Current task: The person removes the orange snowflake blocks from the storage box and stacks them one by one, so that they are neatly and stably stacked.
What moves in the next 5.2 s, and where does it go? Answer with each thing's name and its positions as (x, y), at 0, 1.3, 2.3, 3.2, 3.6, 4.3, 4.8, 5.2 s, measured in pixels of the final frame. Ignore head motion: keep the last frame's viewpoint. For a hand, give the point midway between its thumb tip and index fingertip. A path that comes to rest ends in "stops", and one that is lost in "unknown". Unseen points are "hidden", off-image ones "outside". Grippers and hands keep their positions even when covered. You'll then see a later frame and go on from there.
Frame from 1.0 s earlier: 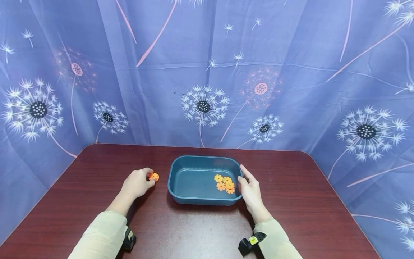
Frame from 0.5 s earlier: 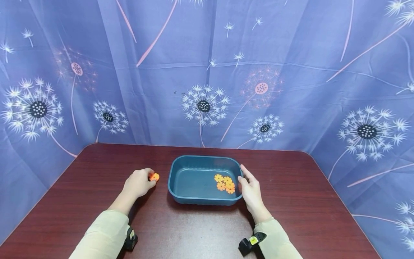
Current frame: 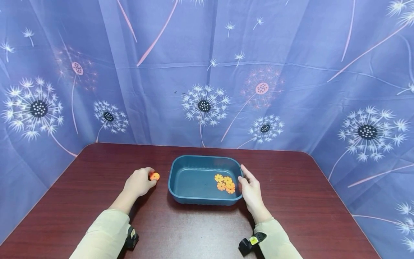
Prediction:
left hand: (157, 176) (175, 166) (198, 166) (215, 168) (220, 168) (225, 168) (223, 176) (223, 177)

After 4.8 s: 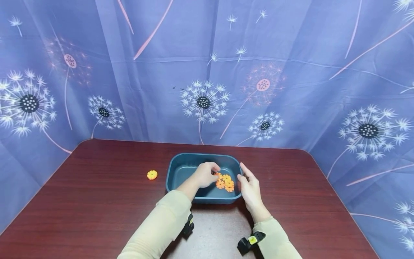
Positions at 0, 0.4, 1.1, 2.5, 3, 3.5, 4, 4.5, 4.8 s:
orange snowflake block: (219, 176) (218, 176) (218, 178) (217, 175) (210, 173) (204, 171) (197, 169) (188, 167) (180, 166)
left hand: (222, 174) (222, 175) (220, 177) (219, 172) (211, 170) (205, 168) (198, 166) (188, 164) (179, 164)

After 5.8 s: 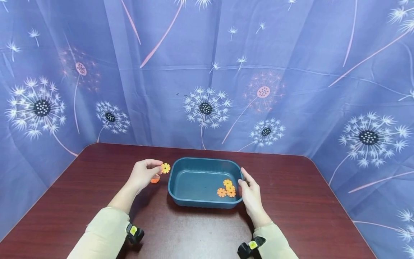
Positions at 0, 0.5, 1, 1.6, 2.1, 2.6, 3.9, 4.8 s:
orange snowflake block: (166, 168) (155, 171) (153, 176) stops
left hand: (163, 166) (153, 169) (152, 174) (152, 175) (151, 175) (153, 164) (187, 164) (207, 170)

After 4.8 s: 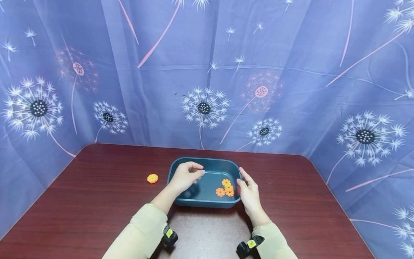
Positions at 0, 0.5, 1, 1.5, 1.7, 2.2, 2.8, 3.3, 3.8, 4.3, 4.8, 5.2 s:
orange snowflake block: (221, 192) (221, 192) (221, 192) (221, 192) (221, 192) (221, 191) (220, 190) (220, 190) (221, 188) (216, 185) (215, 183) (212, 181)
left hand: (206, 170) (214, 172) (223, 173) (224, 179) (224, 184) (224, 191) (221, 191) (222, 189) (224, 184) (221, 183) (221, 185) (219, 182)

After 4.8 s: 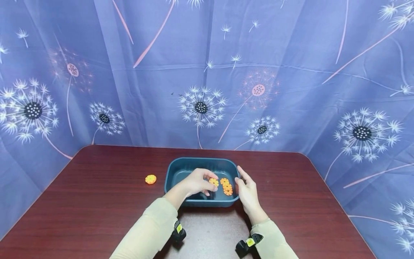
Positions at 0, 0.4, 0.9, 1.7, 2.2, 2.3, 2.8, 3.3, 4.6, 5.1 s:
orange snowflake block: (213, 183) (211, 180) (203, 178) (187, 169) (179, 165) (177, 165) (168, 164) (159, 165) (150, 177) (151, 178)
left hand: (220, 184) (217, 182) (210, 180) (193, 170) (185, 166) (183, 166) (173, 163) (163, 164) (152, 175) (153, 177)

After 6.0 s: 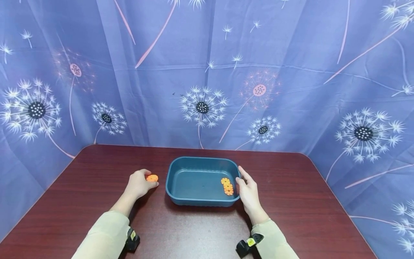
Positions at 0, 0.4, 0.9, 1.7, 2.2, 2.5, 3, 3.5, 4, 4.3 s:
left hand: (156, 179) (154, 181) (154, 178) (153, 175) (164, 166) (174, 165) (190, 165) (202, 167) (212, 170) (218, 172)

